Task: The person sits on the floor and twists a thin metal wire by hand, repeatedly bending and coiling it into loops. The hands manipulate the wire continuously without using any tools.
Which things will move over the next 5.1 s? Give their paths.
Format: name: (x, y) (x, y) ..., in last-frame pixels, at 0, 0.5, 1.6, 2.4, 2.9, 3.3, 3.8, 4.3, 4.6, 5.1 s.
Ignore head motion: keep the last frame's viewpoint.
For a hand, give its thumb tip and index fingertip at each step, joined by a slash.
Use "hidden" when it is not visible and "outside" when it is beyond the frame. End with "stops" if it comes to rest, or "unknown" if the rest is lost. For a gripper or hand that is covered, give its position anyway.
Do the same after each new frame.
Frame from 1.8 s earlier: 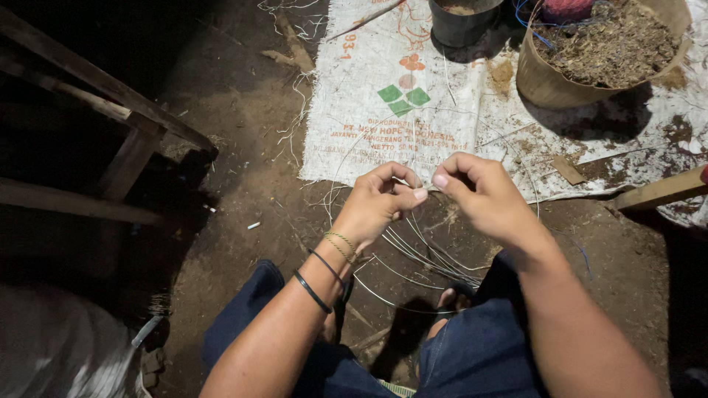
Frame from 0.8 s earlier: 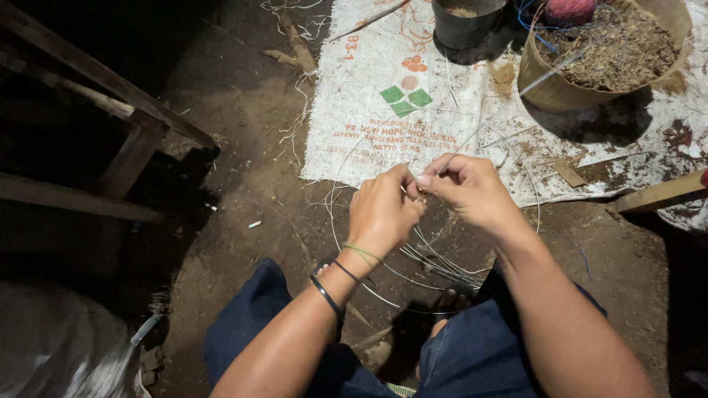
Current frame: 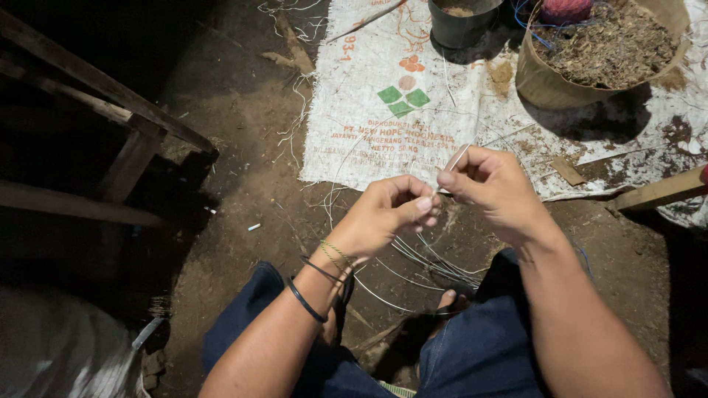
thin metal wire with brown wrapping: (438, 187) (427, 191) (418, 190) (427, 194) (436, 195) (445, 211) (428, 187) (434, 203) (435, 200) (417, 193)
left hand: (429, 200)/(434, 203) (429, 201)/(417, 204) (405, 190)/(431, 208) (428, 205)/(413, 204) (427, 202)/(443, 211) (434, 224)/(449, 235) (425, 215)/(417, 205) (420, 204)/(450, 222) (427, 208)/(440, 220) (414, 213)/(400, 215)
right hand: (441, 177)/(443, 179) (437, 192)/(428, 189) (425, 185)/(418, 186) (438, 190)/(434, 191) (439, 182)/(434, 188) (452, 202)/(445, 208) (425, 185)/(424, 192) (442, 185)/(436, 194) (438, 186)/(435, 195) (427, 178)/(418, 194)

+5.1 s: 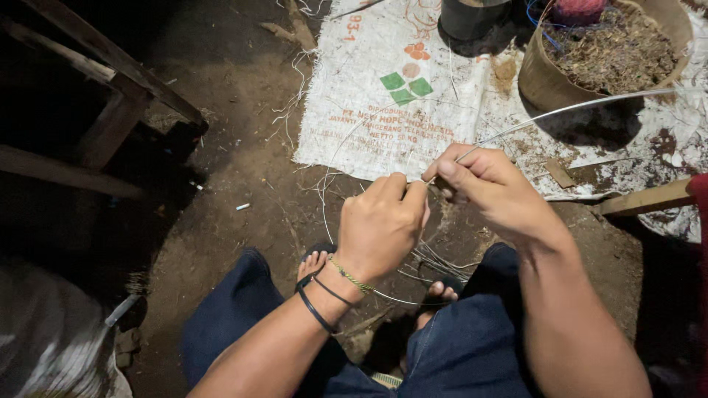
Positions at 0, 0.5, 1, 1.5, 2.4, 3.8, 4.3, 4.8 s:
thin metal wire with brown wrapping: (430, 180) (434, 187) (431, 188) (437, 191) (439, 193) (429, 185) (446, 194) (453, 195)
left hand: (426, 200)/(412, 202) (434, 197)/(424, 203) (432, 195)/(423, 193) (449, 205)/(453, 215) (434, 205)/(438, 224) (426, 206)/(415, 203) (426, 193)/(456, 212) (445, 200)/(452, 221)
right hand: (442, 165)/(430, 182) (443, 174)/(437, 183) (441, 181)/(439, 181) (445, 179)/(442, 182) (446, 191)/(440, 196) (440, 180)/(435, 179) (465, 178)/(453, 180) (468, 184)/(454, 187)

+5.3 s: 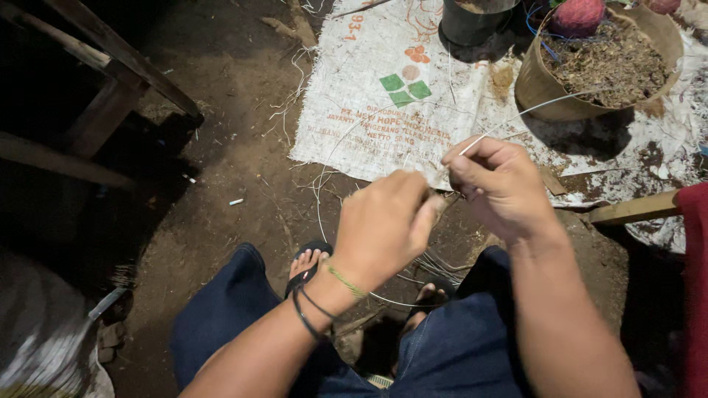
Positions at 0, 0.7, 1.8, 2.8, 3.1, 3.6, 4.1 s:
thin metal wire with brown wrapping: (442, 172) (443, 192) (434, 187) (451, 199) (440, 189) (455, 205) (437, 187)
left hand: (435, 203)/(418, 202) (432, 214)/(421, 214) (426, 204)/(417, 204) (435, 223)/(427, 223) (438, 213)/(418, 204) (437, 212)/(451, 235) (442, 208)/(423, 200)
right hand: (454, 161)/(449, 159) (451, 189)/(447, 189) (442, 182)/(439, 181) (457, 189)/(448, 193) (454, 177)/(447, 174) (471, 192)/(463, 195) (450, 179)/(443, 178)

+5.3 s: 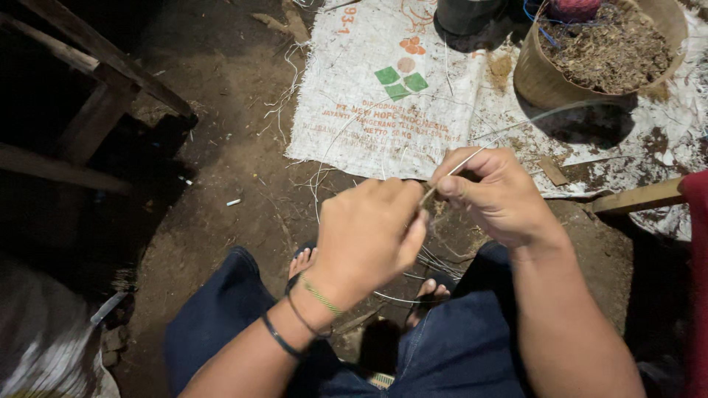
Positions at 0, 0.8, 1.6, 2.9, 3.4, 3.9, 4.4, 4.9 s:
left hand: (424, 216)/(410, 208) (420, 219)/(411, 218) (429, 226)/(418, 227) (439, 220)/(414, 219) (442, 220)/(430, 231) (424, 215)/(415, 223) (428, 215)/(431, 214) (427, 211)/(425, 195)
right hand: (442, 182)/(437, 181) (440, 180)/(438, 179) (449, 186)/(448, 186) (448, 176)/(447, 183) (449, 182)/(441, 188) (444, 174)/(444, 186) (437, 200)/(430, 207) (428, 198)/(423, 196)

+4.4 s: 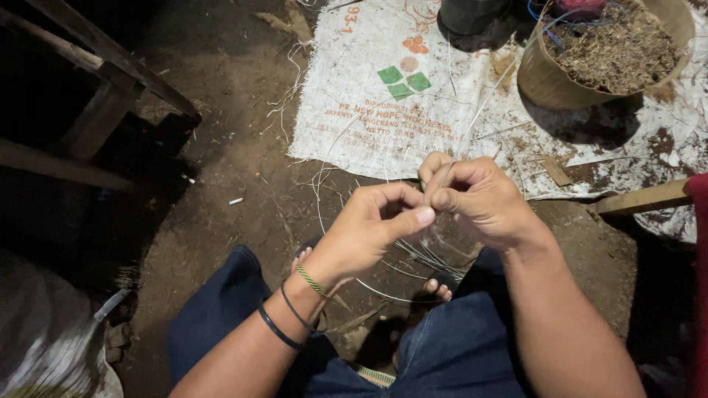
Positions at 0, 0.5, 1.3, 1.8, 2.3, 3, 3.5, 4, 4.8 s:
thin metal wire with brown wrapping: (431, 196) (424, 196) (409, 165) (408, 179) (407, 180) (423, 167) (413, 173) (409, 171) (400, 174)
left hand: (430, 215)/(433, 214) (429, 211)/(427, 195) (395, 178)/(397, 160) (404, 165)/(406, 155) (399, 156)/(393, 165) (405, 154)/(404, 162) (397, 154)/(399, 160) (392, 148)/(387, 159) (388, 151)/(387, 162)
right hand: (438, 200)/(432, 207) (430, 198)/(425, 196) (395, 220)/(414, 193) (411, 199)/(419, 188) (426, 190)/(416, 185) (440, 182)/(445, 178) (432, 182)/(415, 200) (430, 184)/(438, 175) (425, 196)/(408, 199)

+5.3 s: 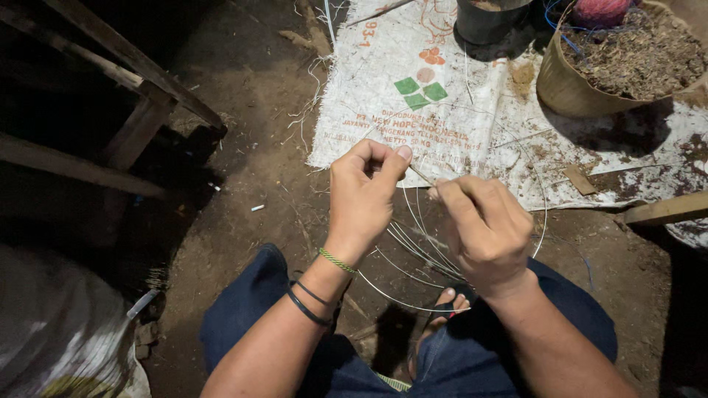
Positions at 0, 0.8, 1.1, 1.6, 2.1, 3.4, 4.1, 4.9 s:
thin metal wire with brown wrapping: (421, 176) (406, 183) (412, 179) (414, 179) (427, 179) (422, 178) (419, 178) (411, 179)
left hand: (406, 151)/(399, 168) (396, 152)/(387, 170) (404, 152)/(395, 173) (401, 155)/(395, 171) (415, 156)/(414, 171) (405, 174)/(416, 169) (400, 170)/(412, 161) (383, 175)/(400, 146)
right hand: (450, 196)/(445, 182) (410, 224)/(430, 190) (445, 213)/(430, 187) (439, 187)/(424, 187) (437, 194)/(438, 184) (436, 204)/(437, 186) (447, 202)/(437, 191) (423, 204)/(424, 186)

